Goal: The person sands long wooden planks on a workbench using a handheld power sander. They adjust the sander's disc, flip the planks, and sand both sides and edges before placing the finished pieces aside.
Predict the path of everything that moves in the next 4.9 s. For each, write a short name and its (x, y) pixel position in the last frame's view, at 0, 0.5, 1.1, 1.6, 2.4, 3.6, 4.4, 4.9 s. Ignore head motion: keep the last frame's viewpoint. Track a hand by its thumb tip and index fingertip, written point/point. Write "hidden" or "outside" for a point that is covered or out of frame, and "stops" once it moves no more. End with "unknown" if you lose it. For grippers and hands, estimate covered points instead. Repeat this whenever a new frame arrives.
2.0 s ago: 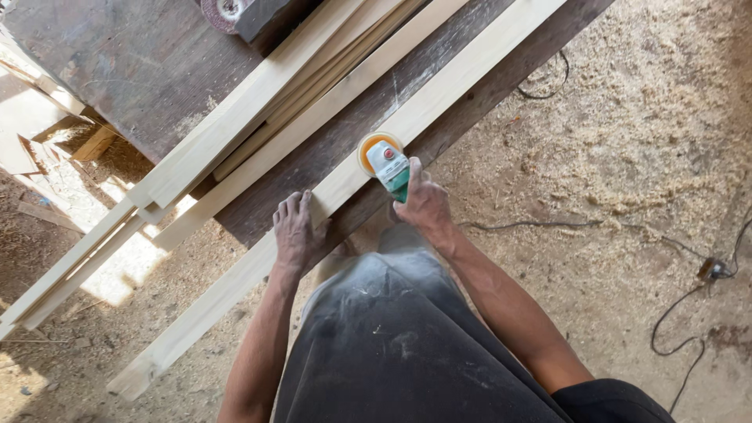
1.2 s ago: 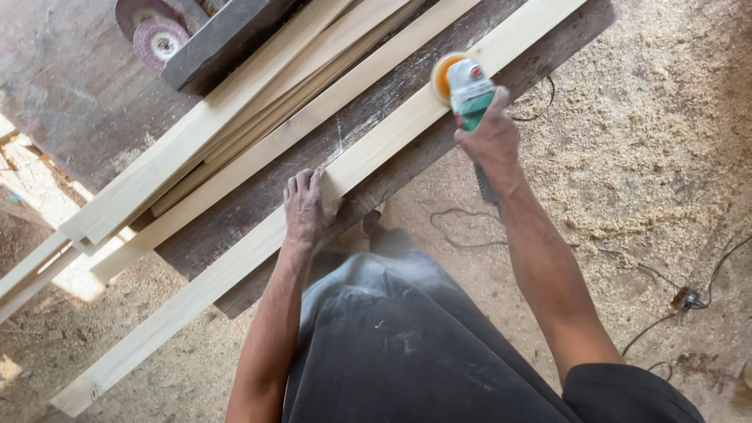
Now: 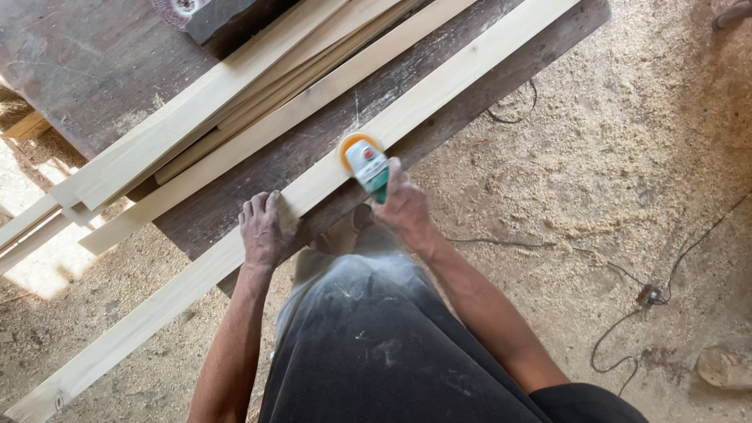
green and silver power sander with orange disc: (374, 175) (472, 107) (514, 79) (421, 154) (491, 90) (475, 90) (565, 33) (508, 80)
long pale wooden plank with dark knot hole: (327, 176) (347, 168) (361, 156) (341, 174) (349, 170) (346, 169) (365, 151) (356, 164)
left hand: (297, 224)/(274, 192) (381, 167)/(367, 127) (401, 147)/(391, 110) (350, 196)/(333, 160) (367, 186)/(347, 149) (347, 195)/(330, 155) (416, 137)/(406, 94) (406, 154)/(396, 112)
right hand: (378, 196)/(395, 156) (464, 134)/(495, 93) (502, 105)/(537, 67) (427, 178)/(445, 134) (479, 112)/(511, 78) (474, 117)/(503, 73) (545, 59)/(583, 26) (498, 107)/(533, 69)

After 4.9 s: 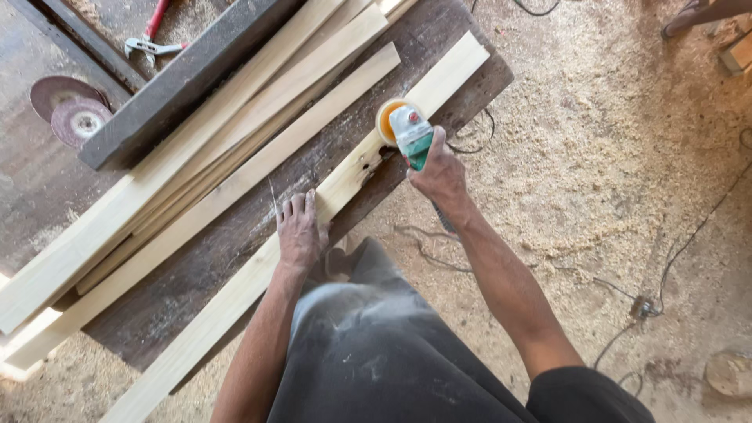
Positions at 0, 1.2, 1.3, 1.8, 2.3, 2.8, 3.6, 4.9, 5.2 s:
green and silver power sander with orange disc: (416, 142) (492, 79) (482, 87) (479, 92) (480, 91) (420, 148) (473, 107) (500, 85) (506, 85)
long pale wooden plank with dark knot hole: (276, 249) (297, 258) (298, 256) (299, 260) (298, 261) (302, 255) stops
left hand: (329, 227)/(310, 191) (337, 235)/(319, 201) (337, 236)/(319, 199) (337, 238)/(319, 201) (337, 241)/(319, 206) (337, 241)/(319, 205) (336, 244)/(320, 206) stops
right hand: (413, 167)/(437, 129) (483, 106)/(515, 62) (478, 111)/(505, 73) (478, 115)/(502, 76) (477, 120)/(502, 74) (431, 172)/(439, 123) (474, 134)/(495, 90) (498, 117)/(522, 75) (501, 114)/(530, 67)

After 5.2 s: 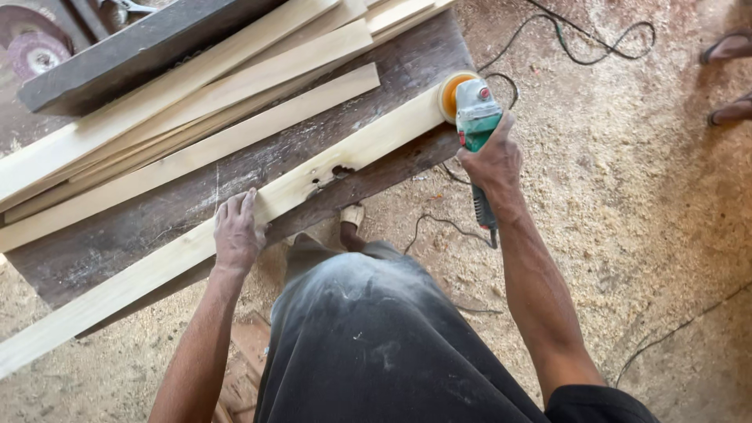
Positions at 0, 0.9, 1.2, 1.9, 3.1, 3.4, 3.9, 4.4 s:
green and silver power sander with orange disc: (478, 122) (359, 168) (434, 138) (372, 159) (525, 189) (528, 220) (524, 244) (514, 254)
long pale wooden plank with dark knot hole: (223, 229) (227, 232) (232, 227) (235, 226) (231, 234) (232, 232) (298, 183) (340, 156)
left hand: (263, 227)/(251, 189) (264, 230)/(249, 192) (267, 229)/(250, 190) (266, 229)/(245, 191) (235, 253)/(206, 218) (235, 253)/(208, 219) (334, 187)/(311, 157) (367, 132)/(365, 135)
right hand: (466, 150)/(507, 111) (371, 193)/(383, 149) (428, 169)/(458, 126) (377, 190)/(397, 145) (504, 188)/(552, 155) (517, 218)/(523, 205) (526, 237)/(520, 227) (519, 249)/(512, 238)

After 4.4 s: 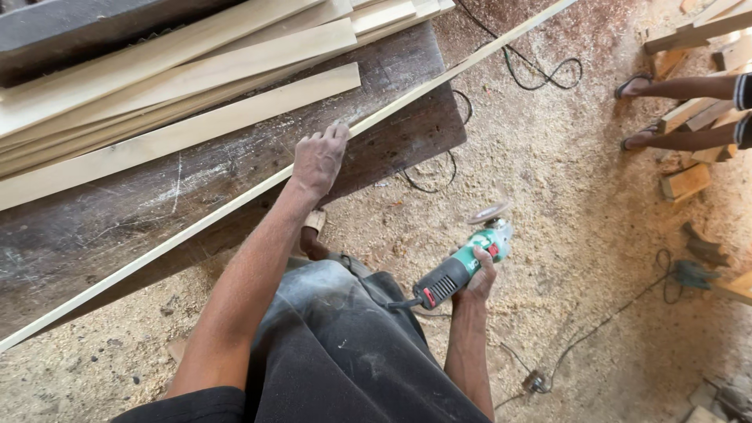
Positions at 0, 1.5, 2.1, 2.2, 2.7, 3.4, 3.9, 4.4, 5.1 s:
green and silver power sander with orange disc: (472, 256) (440, 269) (417, 281) (412, 278) (368, 301) (77, 358) (63, 355) (64, 359) (111, 326)
long pale wooden plank with dark knot hole: (313, 157) (272, 164) (329, 138) (318, 140) (318, 151) (246, 192) (215, 197) (216, 197) (237, 185)
left hand: (340, 136)/(337, 139) (67, 285)/(72, 303) (157, 241)/(160, 247) (152, 249)/(154, 256) (72, 332)/(64, 321) (91, 319)/(82, 301) (87, 314)/(73, 306) stops
right hand: (476, 251)/(470, 242) (443, 265)/(439, 253) (414, 273)/(411, 261) (413, 273)/(408, 263) (350, 304)/(380, 268) (95, 381)/(80, 329) (87, 383)/(68, 331) (85, 383)/(70, 332) (122, 353)/(122, 303)

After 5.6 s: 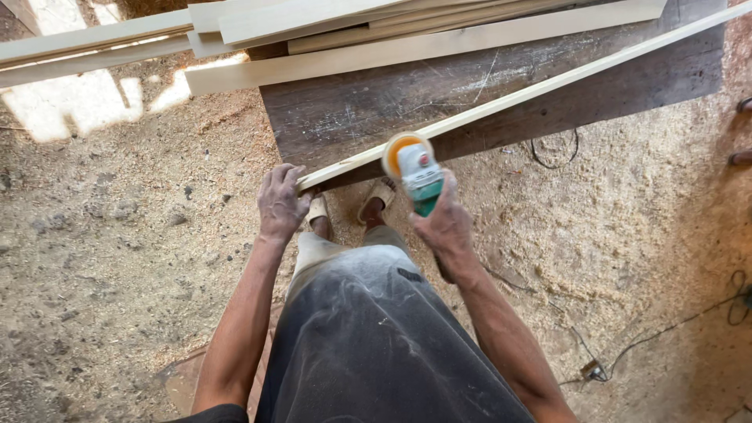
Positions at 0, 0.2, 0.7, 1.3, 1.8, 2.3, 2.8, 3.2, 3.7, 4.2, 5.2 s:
green and silver power sander with orange disc: (423, 181) (378, 194) (431, 167) (494, 138) (407, 176) (502, 147) (556, 127) (504, 169) (502, 171) (437, 168) (581, 122)
long pale wooden plank with dark knot hole: (535, 90) (532, 86) (524, 84) (533, 84) (509, 97) (499, 104) (492, 113) (497, 111) (460, 120) (456, 123) (463, 120)
left hand: (312, 192)/(303, 167) (322, 188)/(311, 168) (310, 176)/(311, 173) (335, 172)/(328, 161) (311, 184)/(311, 175) (290, 198)/(290, 189) (313, 190)/(315, 178) (343, 186)/(349, 171) (363, 169)/(362, 157) stops
right hand: (414, 210)/(446, 168) (380, 220)/(404, 173) (425, 197)/(457, 153) (479, 161)/(517, 131) (403, 205)/(436, 162) (487, 173)/(527, 138) (539, 150)/(584, 115) (490, 199)/(534, 157) (486, 197)/(525, 160) (433, 199)/(462, 151) (566, 146)/(605, 111)

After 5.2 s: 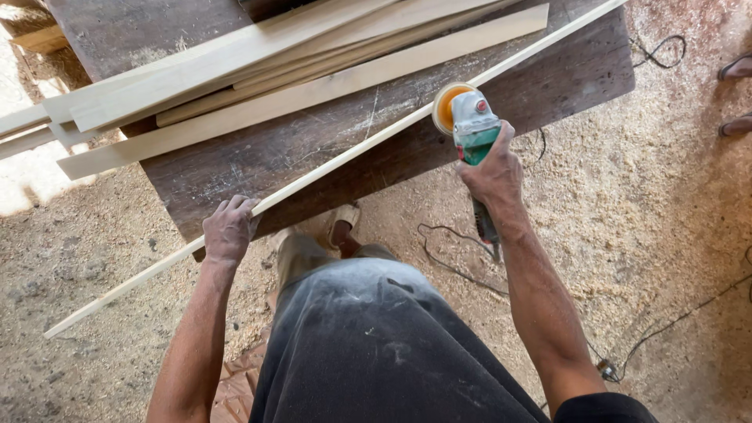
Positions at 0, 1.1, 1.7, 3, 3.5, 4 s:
green and silver power sander with orange disc: (476, 137) (425, 162) (535, 115) (416, 172) (501, 128) (567, 90)
long pale wooden plank with dark knot hole: (367, 145) (377, 146) (386, 127) (379, 155) (400, 140) (387, 145)
left hand: (259, 215)/(257, 204) (256, 220)/(258, 207) (298, 192)/(289, 174) (328, 188)/(328, 173) (325, 190)/(325, 174) (321, 191)/(321, 175)
right hand: (464, 166)/(501, 121) (420, 190)/(453, 143) (521, 142)/(560, 101) (421, 203)/(443, 148) (494, 157)/(529, 105) (550, 119)/(600, 70)

